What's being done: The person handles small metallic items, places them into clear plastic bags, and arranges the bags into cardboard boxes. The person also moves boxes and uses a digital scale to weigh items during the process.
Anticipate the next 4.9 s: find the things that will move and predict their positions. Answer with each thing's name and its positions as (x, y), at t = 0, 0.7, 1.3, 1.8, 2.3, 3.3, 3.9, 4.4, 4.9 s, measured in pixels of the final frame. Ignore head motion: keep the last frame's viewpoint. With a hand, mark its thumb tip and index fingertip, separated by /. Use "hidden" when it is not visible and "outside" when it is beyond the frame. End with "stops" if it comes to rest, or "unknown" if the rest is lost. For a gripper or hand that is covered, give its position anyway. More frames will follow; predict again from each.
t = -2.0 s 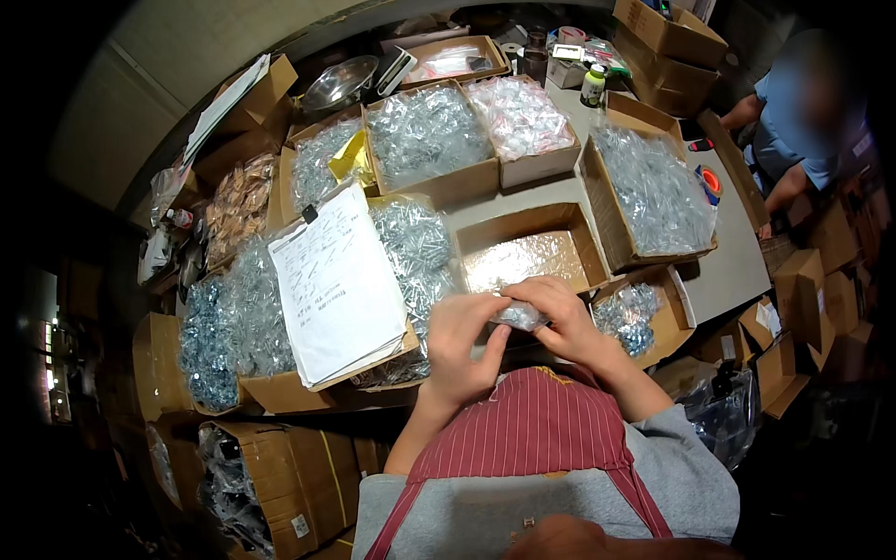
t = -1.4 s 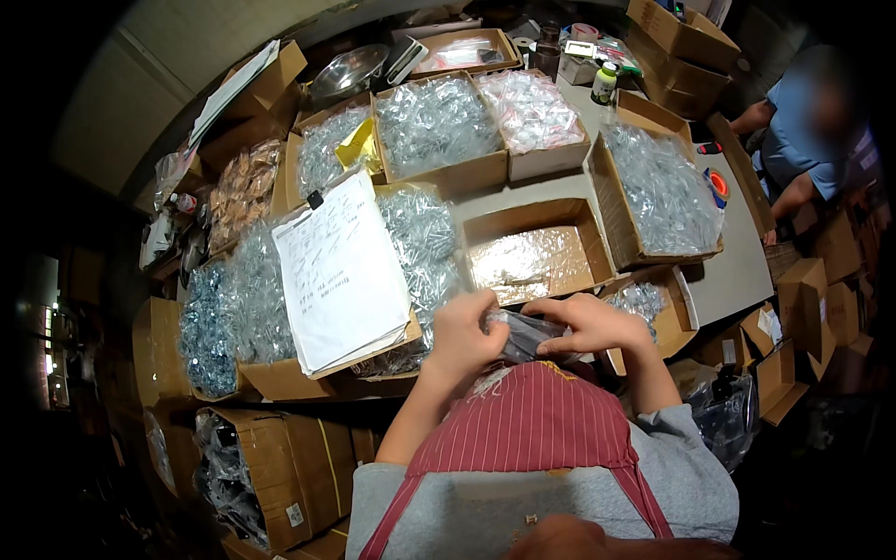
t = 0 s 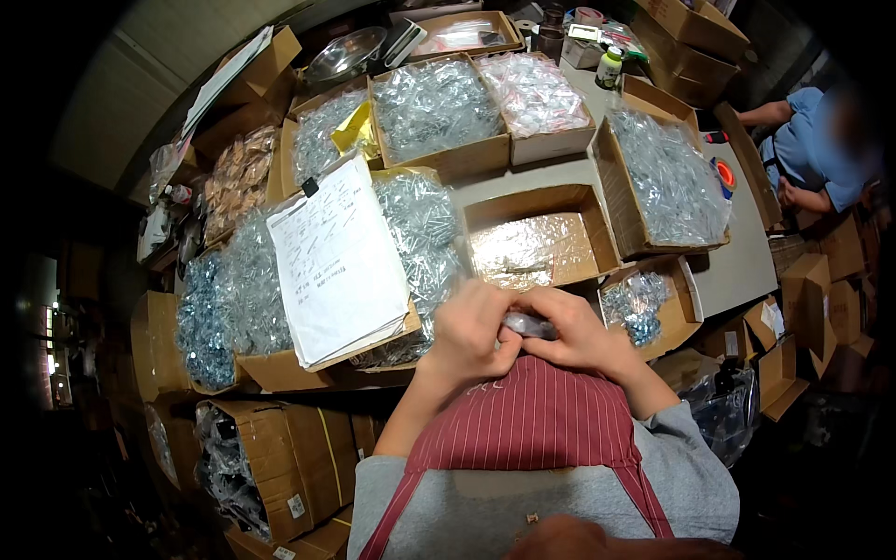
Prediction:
clear zip bag of dark metal parts: (526, 325) (513, 316) (529, 294) (527, 328) (530, 338) (529, 340) (526, 340) (523, 342) (518, 344)
left hand: (504, 319)/(514, 295) (503, 303)/(497, 290) (498, 299)/(488, 281) (498, 290)/(487, 277) (510, 325)/(499, 289) (511, 321)/(507, 292) (516, 328)/(509, 297) (514, 331)/(509, 298) (506, 325)/(502, 299)
right hand: (530, 338)/(517, 306) (533, 320)/(505, 284) (521, 318)/(511, 278) (525, 295)/(524, 294) (532, 298)/(531, 300) (536, 300)/(534, 308) (532, 332)/(527, 315) (525, 332)/(525, 315) (521, 331)/(519, 318)

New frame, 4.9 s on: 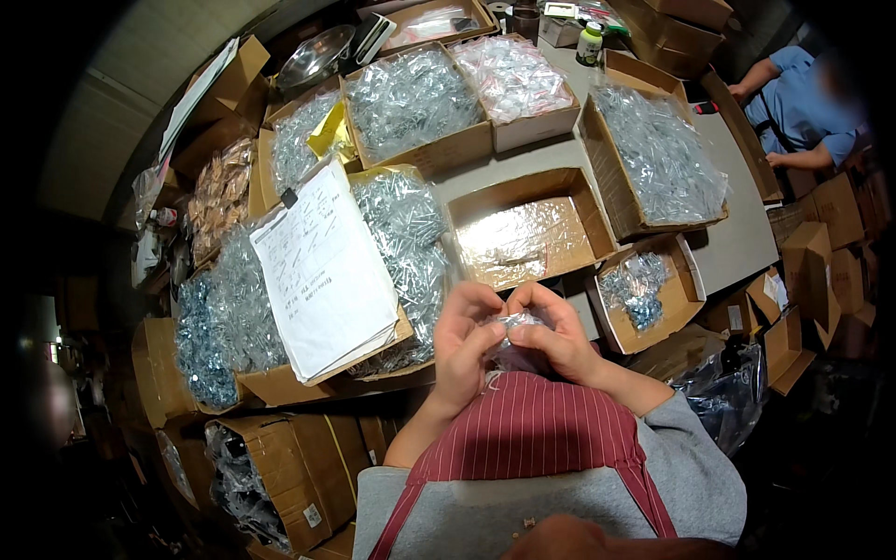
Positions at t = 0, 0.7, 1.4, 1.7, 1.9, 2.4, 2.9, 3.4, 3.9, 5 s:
clear zip bag of dark metal parts: (515, 343) (502, 345) (588, 336) (581, 315) (570, 321) (681, 289) (637, 337) (645, 312) (709, 311) (709, 311)
small metal pin: (524, 260) (524, 260) (524, 260) (524, 260) (526, 254) (530, 242) (575, 279) hidden hidden hidden
left hand: (499, 327)/(493, 299) (486, 300)/(486, 283) (509, 299)/(511, 293) (523, 269)/(520, 248) (514, 259)/(510, 237) (519, 238)/(516, 234) (579, 270)/(575, 259) (555, 284)/(557, 276) (543, 342)/(547, 329) (551, 337)/(530, 304)
right hand: (516, 331)/(513, 317) (515, 314)/(507, 311) (611, 319)/(610, 296) (589, 335)/(574, 303) (582, 328)/(577, 298) (711, 260)/(712, 250) (602, 256)/(598, 250) (658, 282)/(658, 268) (689, 297)/(698, 279) (688, 288)/(698, 285)

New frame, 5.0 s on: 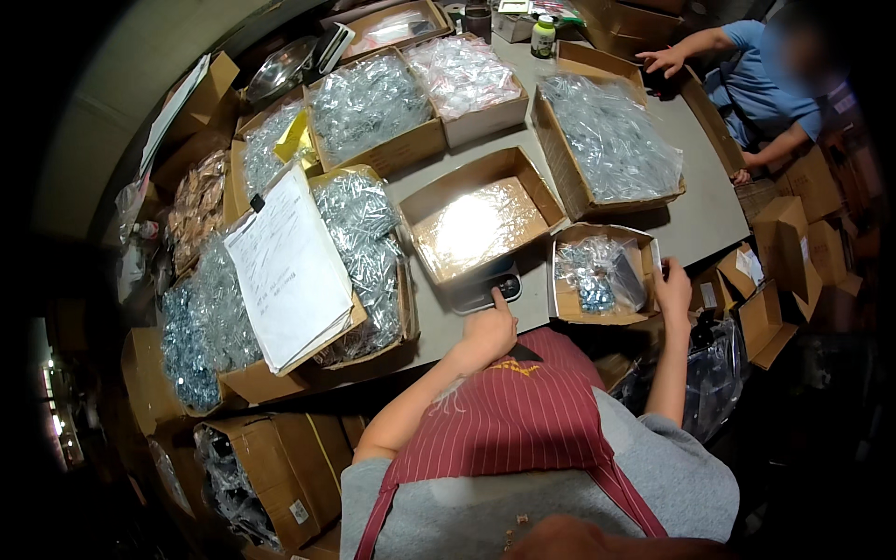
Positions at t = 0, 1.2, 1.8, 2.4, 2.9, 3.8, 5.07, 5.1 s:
clear zip bag of dark metal parts: (626, 277) (626, 277) (626, 277) (626, 277) (626, 277) (626, 277) (500, 189) (501, 189)
white cardboard box with brown interior: (605, 274) (610, 277) (610, 277) (610, 277) (610, 277) (606, 287) (484, 108) (480, 107)
tape-lined cardboard box: (480, 216) (477, 214) (479, 188) (476, 176) stops
digital scale with blue platform: (482, 286) (482, 286) (493, 260) (491, 238) stops
clear bags of silver and blue fasteners: (588, 273) (612, 282) (612, 282) (612, 282) (612, 282) (590, 283) (455, 185) (457, 185)
left hand: (513, 322)/(491, 290) (479, 318)/(469, 293) (483, 288)/(456, 273) (481, 264)/(454, 250) (472, 272)/(450, 257) (466, 301)/(460, 281) (451, 337)/(448, 320) (453, 335)/(450, 318)
right hand: (653, 267)/(664, 264) (538, 246)/(537, 231) (539, 221)/(540, 212) (537, 207)/(533, 199) (576, 212)/(567, 185) (658, 317)/(647, 302) (533, 126)/(546, 77) (532, 133)/(542, 80)

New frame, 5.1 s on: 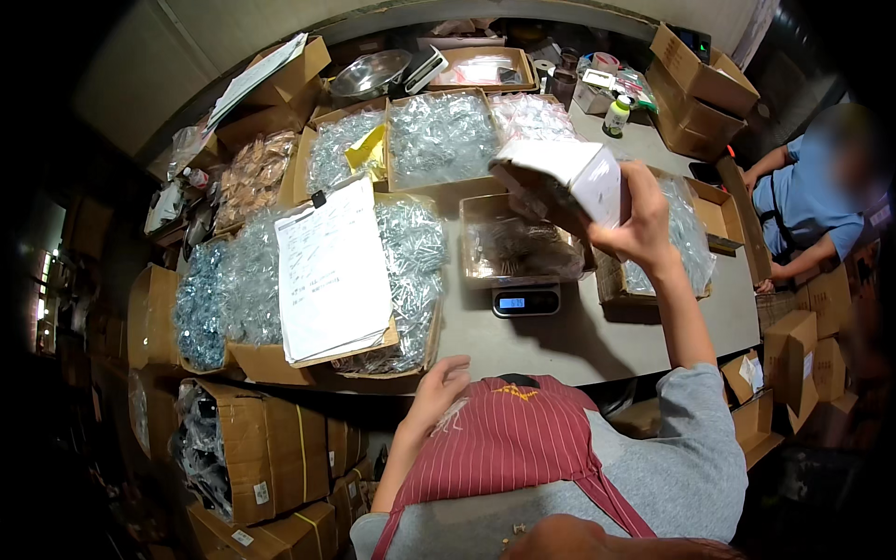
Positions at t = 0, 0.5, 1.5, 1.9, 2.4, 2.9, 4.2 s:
white cardboard box with brown interior: (559, 188) (622, 173) (303, 260) (324, 260) (332, 266) (320, 284) (306, 356)
left hand: (466, 377)/(467, 360) (478, 343)/(473, 320) (265, 352)/(276, 327) (271, 350)/(286, 324) (268, 348)/(282, 322) (260, 371)/(271, 341) (271, 446)/(277, 414)
right hand: (592, 219)/(614, 173) (717, 210)/(703, 176) (626, 243)/(618, 235) (613, 245)/(609, 235) (598, 236)/(600, 220) (576, 209)/(587, 209) (578, 198)/(571, 209)

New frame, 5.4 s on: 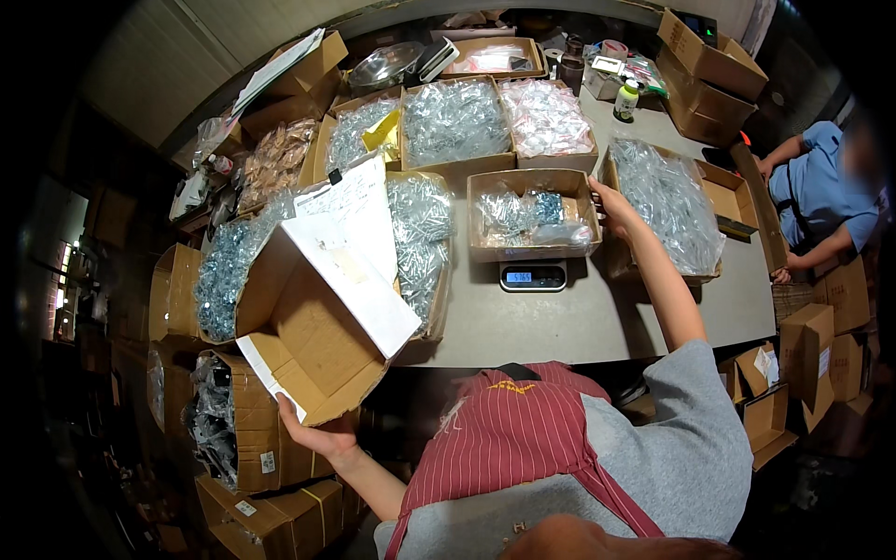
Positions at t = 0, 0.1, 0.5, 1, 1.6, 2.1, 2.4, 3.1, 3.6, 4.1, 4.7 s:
clear zip bag of dark metal parts: (561, 234) (561, 234) (561, 234) (603, 208) (626, 218) (643, 226) (685, 165) (765, 285) (759, 278) (759, 278) hidden
white cardboard box with brown interior: (323, 321) (324, 320) (352, 315) (494, 321) (567, 288) (605, 244) (668, 185) (753, 291) (751, 286) (751, 286) hidden
tape-lined cardboard box: (533, 214) (533, 214) (534, 214) (577, 159) (593, 207) (740, 147) (814, 259) (664, 378) (626, 344) (537, 206) (429, 232)
clear bags of silver and blue fasteners: (518, 214) (518, 214) (518, 214) (563, 154) (586, 208) (600, 248) (652, 188) (746, 280) (752, 286) (752, 286) hidden
left hand: (276, 397)/(286, 370) (275, 398)/(286, 370) (286, 381)/(301, 349) (386, 308)/(408, 300) (488, 254)/(508, 243) (515, 254)/(523, 235) (596, 200)/(599, 172) (723, 283)/(719, 255) (730, 298)/(730, 298) (372, 168)/(375, 153) (203, 389)/(192, 386)
right hand: (589, 177)/(581, 190) (588, 177)/(580, 190) (576, 200)/(574, 215) (650, 200)/(648, 200) (652, 259)/(703, 191) (751, 226)/(774, 207) (805, 342)/(802, 326) (689, 395)/(700, 379) (664, 342)/(662, 335) (588, 192)/(600, 169) (497, 197)/(493, 170)

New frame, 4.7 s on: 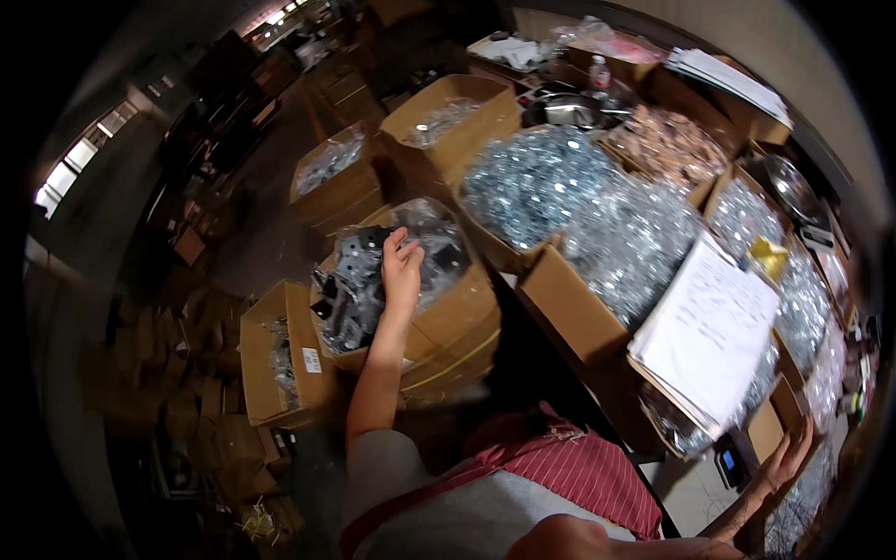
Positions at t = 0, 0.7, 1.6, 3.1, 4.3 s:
bunch of bagged black parts: hidden (437, 256) (408, 255) (460, 252) (577, 335)
bagged black plate part: hidden (392, 258) hidden (345, 277) (509, 268)
left hand: (418, 248)/(404, 228) (393, 248)/(389, 237) (385, 285)/(382, 281) (335, 277)/(333, 265) (465, 337)/(480, 337)
right hand: (795, 433)/(809, 416) (613, 362)/(602, 347) (395, 222)/(403, 217) (428, 234)/(419, 249) (567, 367)/(539, 309)

